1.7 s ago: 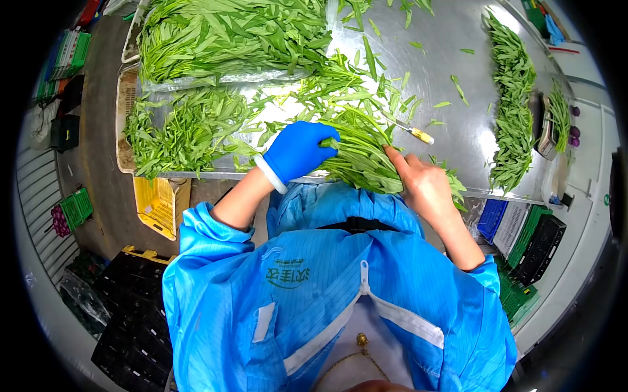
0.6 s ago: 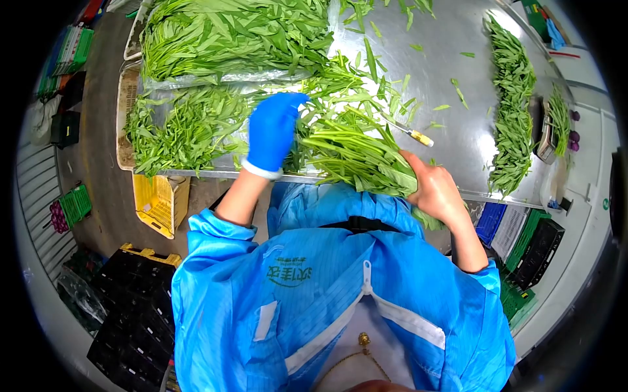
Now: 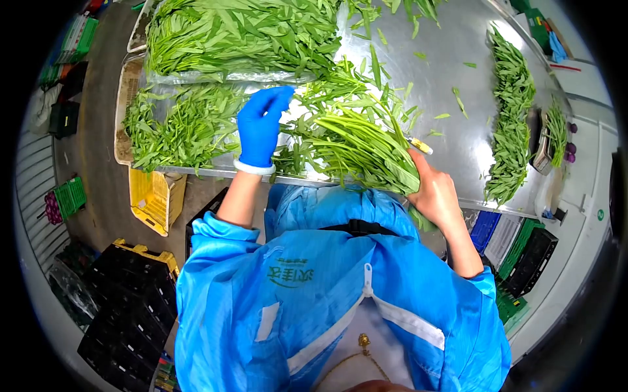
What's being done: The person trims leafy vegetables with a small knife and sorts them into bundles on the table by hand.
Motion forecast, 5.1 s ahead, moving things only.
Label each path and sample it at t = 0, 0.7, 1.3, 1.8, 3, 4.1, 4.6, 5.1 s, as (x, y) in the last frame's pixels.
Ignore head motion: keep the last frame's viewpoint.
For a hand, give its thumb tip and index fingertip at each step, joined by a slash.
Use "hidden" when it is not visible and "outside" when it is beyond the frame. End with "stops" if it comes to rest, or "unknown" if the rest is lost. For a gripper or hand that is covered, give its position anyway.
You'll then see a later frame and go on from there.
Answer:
bunch of water spinach: (375, 157) (364, 160) (384, 156) (397, 149) (387, 158) (347, 126) (318, 121) (311, 145)
left hand: (297, 100)/(298, 92) (319, 120)/(325, 106) (326, 130)/(330, 110) (351, 141)/(343, 137) (362, 126)/(366, 122) (339, 107)/(361, 83) (332, 101)/(356, 69) (329, 139)/(351, 114)
right hand: (415, 193)/(412, 150) (410, 196)/(401, 152) (409, 193)/(411, 156) (407, 186)/(412, 151) (398, 192)/(400, 153) (364, 178)/(364, 135) (352, 135)/(362, 105) (379, 119)/(390, 106)

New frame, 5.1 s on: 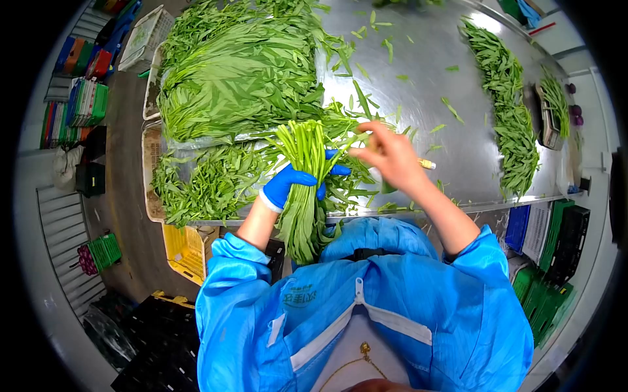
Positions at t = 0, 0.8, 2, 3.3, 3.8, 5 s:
bunch of water spinach: (304, 186) (336, 215) (395, 131) (390, 133) (397, 130) (392, 129)
left hand: (315, 179)/(335, 152) (352, 217)/(362, 199) (394, 160)/(402, 164) (378, 163)/(384, 165) (377, 162)/(385, 160) (372, 152)/(376, 144)
right hand: (353, 152)/(362, 137) (366, 194)/(348, 191) (403, 175)/(400, 170) (404, 169)/(399, 170) (417, 170)/(413, 169) (402, 157)/(402, 150)

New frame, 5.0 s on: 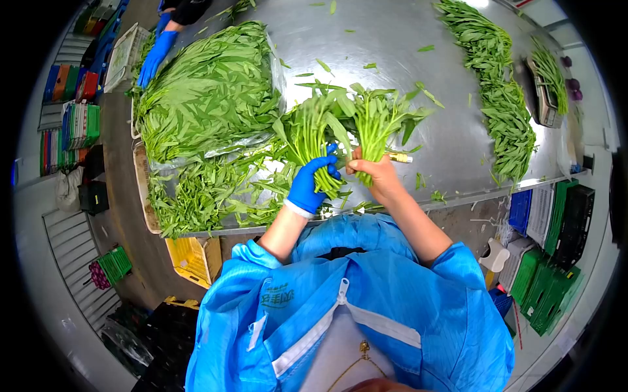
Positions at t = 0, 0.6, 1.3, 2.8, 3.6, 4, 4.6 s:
bunch of water spinach: (343, 132) (351, 115) (284, 123) (352, 131) (337, 142) (342, 145) (412, 104)
left hand: (326, 159)/(333, 148) (347, 170)/(348, 165) (302, 146)/(300, 131) (318, 156)/(324, 152) (343, 177)/(350, 176) (344, 187)/(353, 183) (408, 136)/(408, 132)
right hand: (352, 163)/(355, 155) (340, 149)/(345, 145) (395, 137)/(396, 135) (401, 170)/(397, 173) (349, 183)/(348, 189) (341, 199)/(342, 202) (439, 170)/(431, 175)

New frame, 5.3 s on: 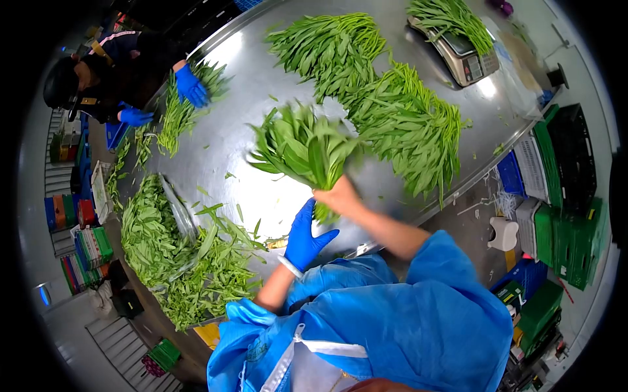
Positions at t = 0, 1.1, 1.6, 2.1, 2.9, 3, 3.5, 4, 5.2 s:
bunch of water spinach: hidden hidden hidden hidden (129, 229) (134, 230) (120, 227) (114, 272) (159, 326)
pile of trimmed leaf scraps: (208, 279) (208, 283) (199, 298) (193, 299) (175, 302) stops
left hand: (333, 230)/(313, 202) (240, 218)/(232, 208) (209, 293)/(202, 286) (211, 307)/(200, 294) (148, 297)/(145, 293) (150, 297)/(147, 293) (148, 294)/(147, 289) (127, 293)/(123, 284) (147, 340)/(143, 330)
right hand: (310, 195)/(313, 171) (324, 224)/(311, 218) (282, 256)/(273, 253) (221, 288)/(217, 285) (131, 246)/(118, 235) (130, 241)/(119, 230) (108, 230)/(109, 225) (117, 271)/(111, 272) (148, 265)/(141, 257)

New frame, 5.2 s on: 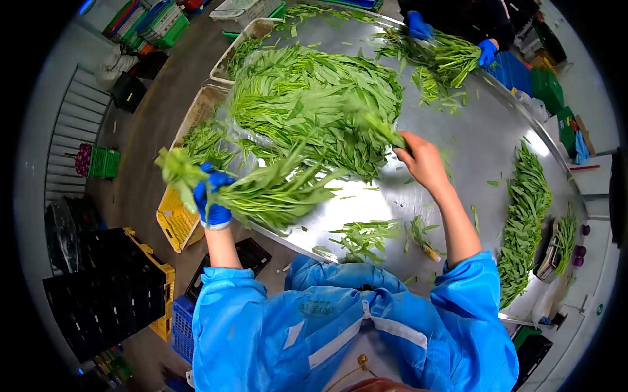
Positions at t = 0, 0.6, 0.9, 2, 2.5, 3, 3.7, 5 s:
bunch of water spinach: (255, 194) (342, 212) (350, 212) (351, 205) (418, 254) (403, 231) (405, 242) (404, 247)
small knife with yellow handle: (427, 249) (427, 249) (424, 252) (402, 246) (418, 248) (441, 252) hidden hidden
left hand: (200, 187)/(208, 166) (338, 190)/(347, 182) (358, 188)/(365, 182) (364, 182)/(363, 180) (413, 214)/(418, 209) (359, 191)/(396, 171) (338, 179)/(340, 175) (331, 176)/(335, 170)
right hand: (397, 152)/(399, 135) (392, 245)/(401, 225) (426, 264)/(431, 255) (406, 261)/(410, 249) (418, 274)/(405, 240) (406, 271)/(408, 243) (440, 264)/(430, 241) (442, 272)/(436, 248)

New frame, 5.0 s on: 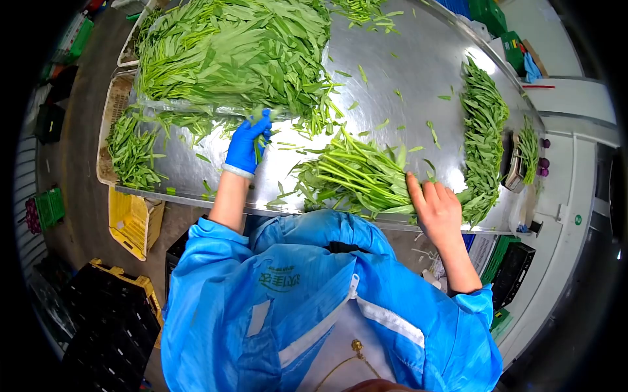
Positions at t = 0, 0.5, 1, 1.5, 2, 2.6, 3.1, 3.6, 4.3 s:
bunch of water spinach: (371, 178) (370, 177) (366, 183) (373, 178) (386, 181) (385, 173) (380, 171) (394, 169) (385, 177)
left hand: (263, 119)/(266, 111) (277, 123)/(281, 115) (293, 125)/(297, 112) (328, 159)/(337, 155) (343, 145)/(345, 122) (361, 174)/(351, 143) (334, 127)/(329, 130) (301, 124)/(300, 129) (345, 177)/(356, 172)
right hand: (423, 198)/(411, 172) (425, 199)/(414, 173) (421, 201)/(409, 177) (420, 195)/(408, 171) (415, 203)/(413, 176) (404, 199)/(400, 172) (405, 198)/(399, 169) (407, 193)/(405, 174) (399, 199)/(396, 180)

